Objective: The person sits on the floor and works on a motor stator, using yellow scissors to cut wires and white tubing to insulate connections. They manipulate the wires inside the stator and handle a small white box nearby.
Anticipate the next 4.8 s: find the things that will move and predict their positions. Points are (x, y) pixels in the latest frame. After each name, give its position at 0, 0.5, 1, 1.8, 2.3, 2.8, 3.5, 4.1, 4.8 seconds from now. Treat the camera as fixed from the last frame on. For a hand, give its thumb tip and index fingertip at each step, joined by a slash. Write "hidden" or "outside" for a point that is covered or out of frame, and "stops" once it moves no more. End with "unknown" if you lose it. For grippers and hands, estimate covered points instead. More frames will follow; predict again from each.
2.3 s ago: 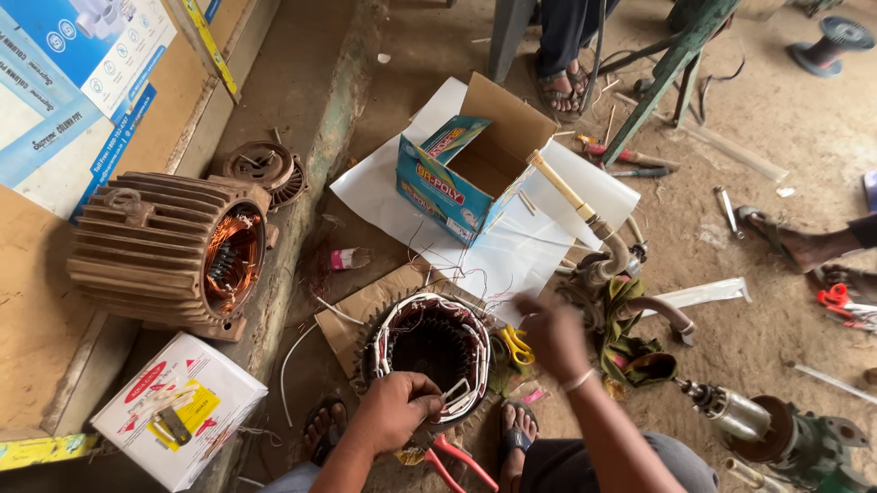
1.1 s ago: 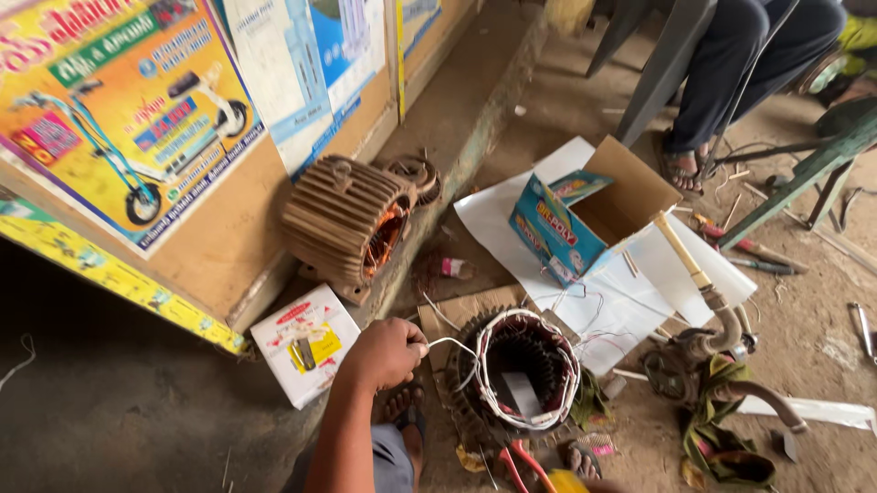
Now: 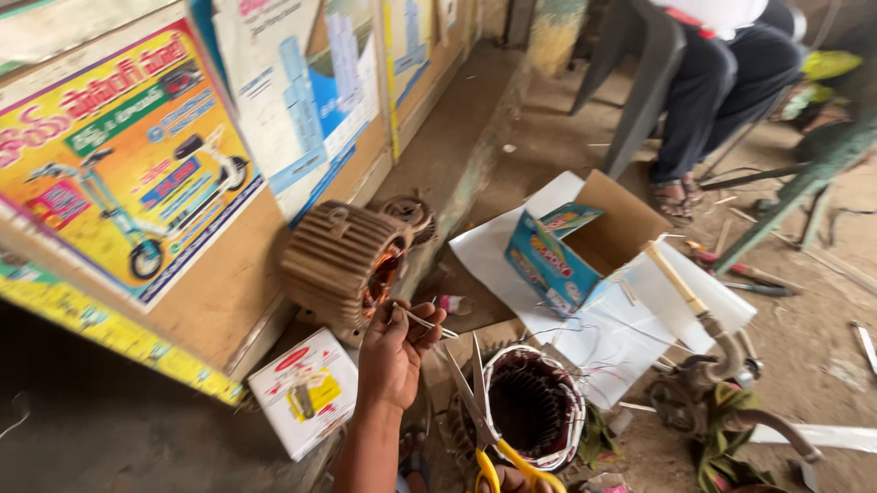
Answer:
yellow-handled scissors: (491, 441) (506, 416) (548, 402) (603, 415) (611, 423) stops
white insulating tubing: (425, 323) (442, 315) (489, 346) (455, 310) (436, 303) (442, 290) (435, 339) (445, 326) (448, 329)
left hand: (401, 308)/(409, 306) (411, 306)/(419, 302) (481, 345)/(487, 338) (464, 321)/(470, 313) (457, 316)/(459, 307) (462, 302)/(465, 292) (451, 357)/(453, 361) (457, 347)/(460, 346) (457, 348)/(462, 345)
right hand: (500, 436)/(470, 440) (547, 425)/(496, 429) (613, 442)/(539, 441) (618, 433)/(617, 418) (498, 419)/(500, 387) (511, 355)/(497, 352) (472, 375)/(468, 365) (470, 367)/(466, 358) (467, 374)/(458, 372)

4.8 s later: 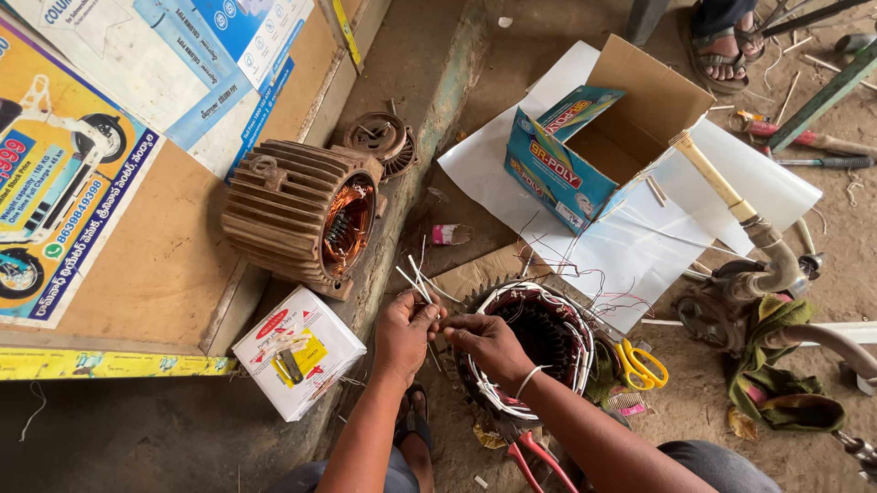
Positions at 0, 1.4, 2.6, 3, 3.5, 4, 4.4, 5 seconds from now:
white insulating tubing: (421, 286) (414, 286) (419, 288) (439, 293) (464, 323) (476, 340) (464, 347) (427, 278)
left hand: (434, 307)/(439, 303) (434, 303)/(437, 298) (439, 305)/(440, 299) (457, 309)/(457, 304) (475, 331)/(476, 327) (477, 337)/(477, 339) (467, 347)/(470, 344) (441, 288)/(447, 283)
right hand: (449, 333)/(441, 329) (457, 322)/(453, 312) (459, 322)/(455, 310) (464, 324)/(464, 314) (476, 340)/(472, 320) (524, 350)/(501, 330) (532, 332)/(514, 312) (512, 300)/(503, 292)

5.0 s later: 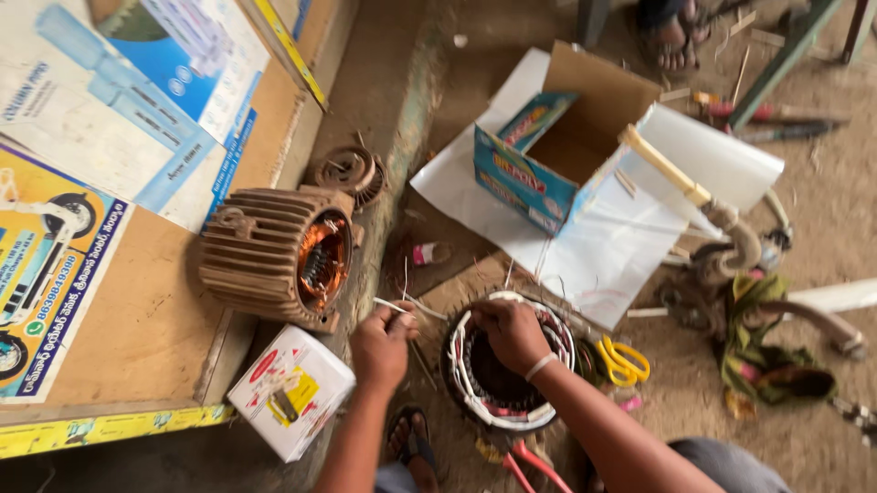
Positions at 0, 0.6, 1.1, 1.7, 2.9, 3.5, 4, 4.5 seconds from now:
white insulating tubing: (392, 305) (430, 287) (427, 288) (440, 298) (418, 285) (428, 293) (428, 301) (464, 304)
left hand: (407, 314)/(412, 308) (448, 299)/(450, 299) (448, 296)/(451, 295) (443, 304)/(447, 296) (444, 299)/(450, 298) (449, 314)/(443, 313) (452, 312)/(456, 318) (462, 311)/(462, 298)
right hand: (477, 315)/(469, 309) (461, 311)/(458, 315) (462, 308)/(458, 311) (455, 316)/(454, 315) (457, 312)/(459, 307) (460, 322)/(461, 318) (461, 322)/(462, 322) (472, 317)/(474, 325)

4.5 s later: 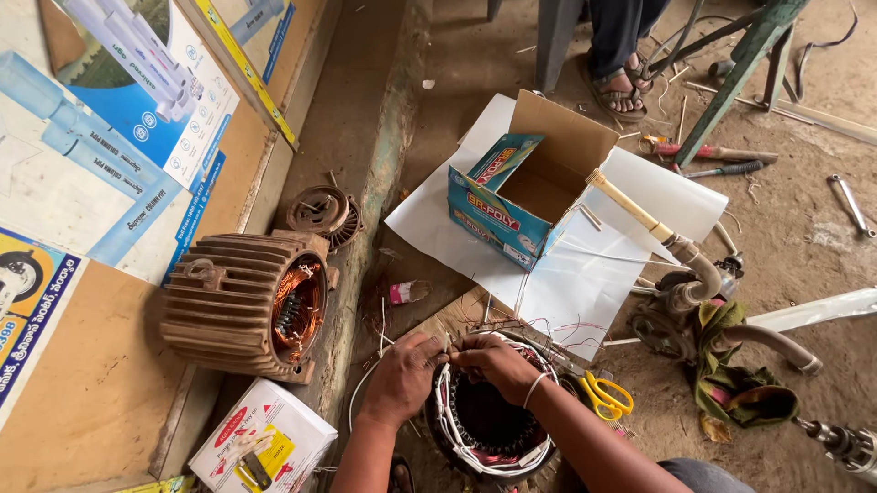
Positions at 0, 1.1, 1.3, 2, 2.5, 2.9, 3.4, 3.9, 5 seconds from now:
white insulating tubing: (444, 346) (411, 323) (413, 321) (414, 321) (419, 326) (416, 326) (413, 329) (427, 331) hidden
left hand: (442, 353)/(442, 340) (435, 339)/(443, 342) (435, 340)/(440, 348) (439, 339)/(441, 347) (443, 343)/(440, 331) (439, 337)/(442, 334) (439, 344)/(438, 345) (444, 342)/(434, 349) (471, 360)/(453, 349)
right hand: (452, 358)/(453, 366) (451, 346)/(447, 348) stops

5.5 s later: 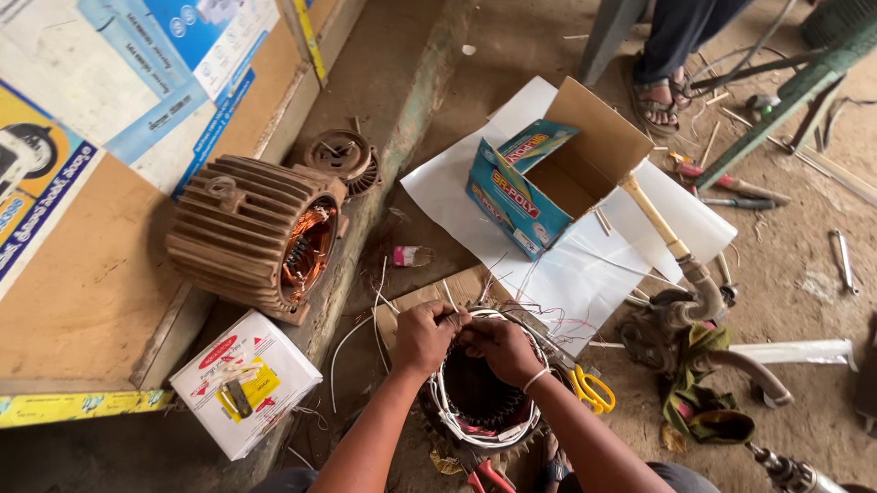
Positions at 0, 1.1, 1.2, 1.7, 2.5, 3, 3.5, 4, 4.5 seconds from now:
small dark lighter: (238, 397) (238, 397) (238, 397) (238, 397) (238, 397) (238, 397) (238, 397) (238, 397) (261, 386)
left hand: (468, 315)/(463, 315) (474, 329)/(471, 327) (475, 324)/(472, 322) (474, 327)/(466, 327) (491, 356)/(486, 364) (495, 394)/(492, 395) (480, 407)/(482, 408) (480, 411)/(460, 400) (287, 390)/(265, 398)
right hand: (470, 335)/(463, 333) (471, 342)/(469, 336) (473, 341)/(470, 334) (479, 335)/(476, 330) (484, 364)/(476, 346) (498, 345)/(483, 327) (487, 345)/(479, 346) (507, 392)/(503, 357) (516, 363)/(518, 351)

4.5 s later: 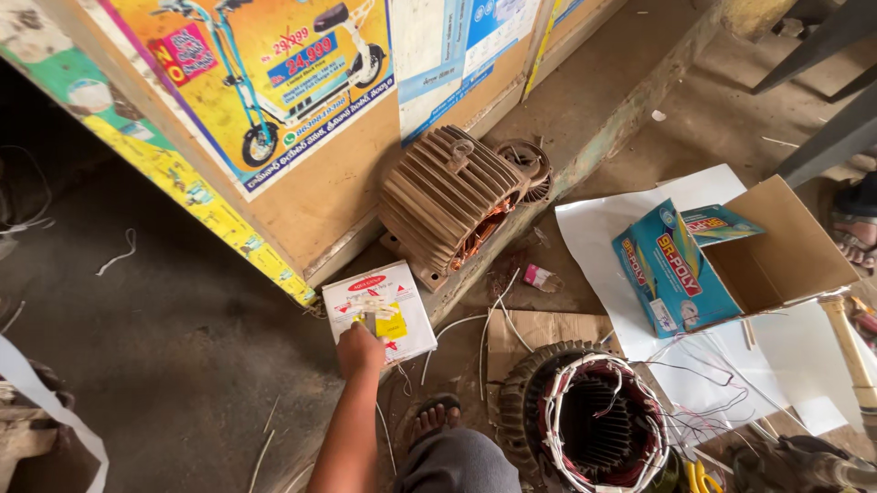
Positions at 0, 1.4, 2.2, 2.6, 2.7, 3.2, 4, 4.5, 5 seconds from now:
left hand: (384, 337)/(364, 335) outside/(814, 492) (552, 388)/(554, 376) (574, 400)/(595, 387) (595, 365)/(607, 367) (640, 311)/(642, 297) (580, 370)/(591, 365) (612, 390)/(618, 386) (607, 390)/(616, 389)
right hand: (611, 411)/(610, 403) outside (626, 440)/(620, 430) (659, 446)/(652, 436) (628, 475)/(615, 461) (674, 403)/(665, 397) (653, 408)/(652, 408) (629, 399)/(640, 390) (623, 398)/(635, 402)

